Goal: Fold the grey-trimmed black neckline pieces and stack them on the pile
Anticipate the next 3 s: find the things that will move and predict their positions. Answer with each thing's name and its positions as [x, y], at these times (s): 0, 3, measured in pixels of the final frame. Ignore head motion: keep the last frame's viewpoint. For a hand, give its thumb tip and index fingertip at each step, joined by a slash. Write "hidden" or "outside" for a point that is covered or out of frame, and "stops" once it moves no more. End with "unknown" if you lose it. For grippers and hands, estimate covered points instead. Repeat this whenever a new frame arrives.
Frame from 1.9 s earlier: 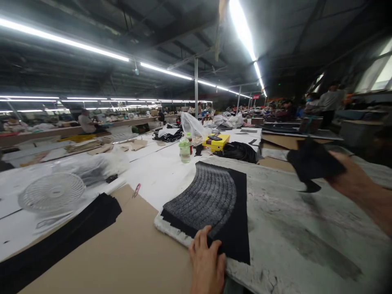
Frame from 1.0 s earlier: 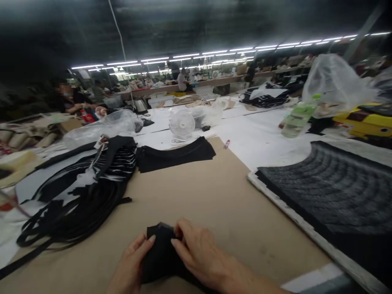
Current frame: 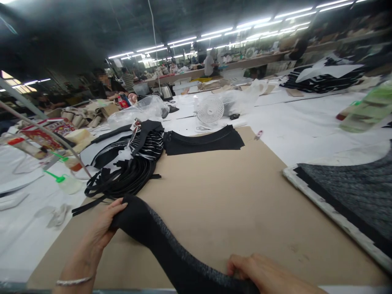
grey-trimmed black neckline piece: [179, 265] [221, 219]
left hand: [131, 206]/[131, 200] [180, 224]/[176, 231]
right hand: outside/[235, 287] [173, 211]/[181, 216]

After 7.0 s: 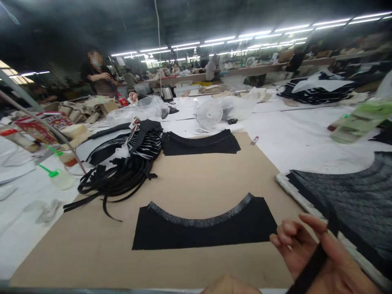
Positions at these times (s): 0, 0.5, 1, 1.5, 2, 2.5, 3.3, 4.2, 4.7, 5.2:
narrow black fabric strip: [315, 263] [285, 261] [218, 270] [226, 262] [240, 266] [218, 280] [205, 227] [202, 224] stops

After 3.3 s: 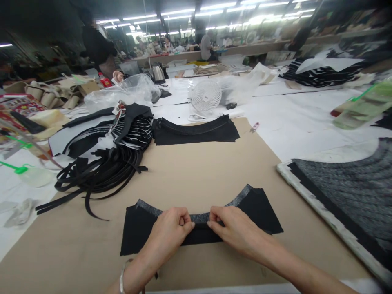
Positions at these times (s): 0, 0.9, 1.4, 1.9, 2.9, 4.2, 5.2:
grey-trimmed black neckline piece: [201, 234] [198, 230] [198, 229] [197, 229] [211, 222] [231, 214] [237, 212]
narrow black fabric strip: [201, 226] [198, 221] [199, 221] [198, 220] [217, 217] [229, 209] [231, 208]
left hand: [190, 224]/[188, 229] [187, 220]/[188, 224] [187, 219]/[188, 224] [187, 219]/[187, 223] [202, 233]/[214, 218] [216, 222]/[227, 212] unknown
right hand: [211, 221]/[214, 227] [209, 216]/[211, 224] [209, 215]/[211, 224] [208, 216]/[210, 218] [237, 209]/[240, 212] [251, 196]/[250, 194] [250, 194]/[251, 193]

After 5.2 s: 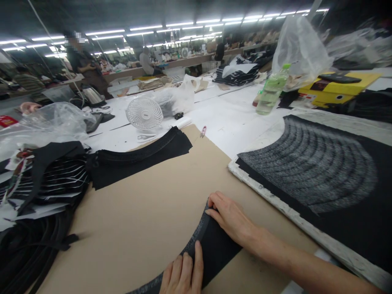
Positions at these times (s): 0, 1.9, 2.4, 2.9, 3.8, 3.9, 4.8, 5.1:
grey-trimmed black neckline piece: [197, 252] outside outside outside outside outside outside outside
narrow black fabric strip: [195, 241] outside outside outside outside [178, 293] outside outside
right hand: [210, 211]/[210, 211] [207, 284]/[187, 272] outside outside outside outside/[186, 293] outside outside

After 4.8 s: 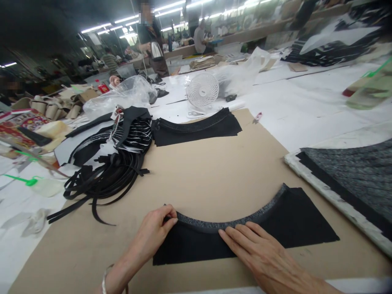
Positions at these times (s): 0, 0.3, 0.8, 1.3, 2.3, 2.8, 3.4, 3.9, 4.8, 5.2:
grey-trimmed black neckline piece: [219, 244] [220, 245] [220, 243] [219, 243] [219, 243] [219, 243] [231, 239] [232, 237] [232, 238] [225, 239]
narrow black fabric strip: [216, 230] [216, 231] [217, 230] [216, 230] [216, 231] [216, 230] [228, 229] [229, 229] [230, 229] [225, 230]
left hand: [175, 218]/[175, 223] [175, 217]/[175, 221] [175, 216]/[175, 220] [174, 217]/[172, 213] [171, 215]/[171, 217] [172, 216]/[173, 216] [165, 213]/[167, 214] [164, 211]/[165, 208] [164, 214]/[173, 204] [166, 216]/[170, 214]
right hand: [248, 251]/[221, 235] [248, 251]/[222, 234] [247, 247]/[220, 233] [249, 247]/[220, 233] [248, 246]/[221, 233] [248, 245]/[221, 233] [196, 239]/[180, 225] [197, 237]/[181, 227] [185, 232]/[181, 231] [176, 223]/[174, 215]

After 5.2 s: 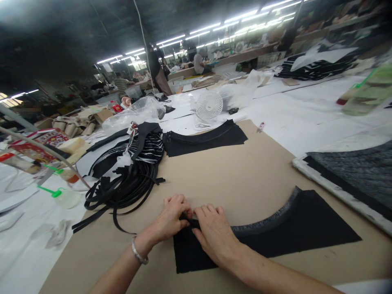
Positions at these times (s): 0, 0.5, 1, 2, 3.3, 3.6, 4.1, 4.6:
grey-trimmed black neckline piece: [248, 242] [248, 242] [248, 241] [248, 238] [222, 248] stops
left hand: [187, 222]/[191, 219] [187, 219]/[193, 222] [177, 218]/[191, 221] [177, 228]/[187, 223] [176, 234]/[185, 223] stops
right hand: [197, 228]/[195, 220] [198, 224]/[194, 223] [202, 232]/[195, 230] [191, 220]/[189, 222] [189, 216]/[189, 223] [188, 219]/[188, 225] [190, 213]/[191, 221] [184, 216]/[189, 218]

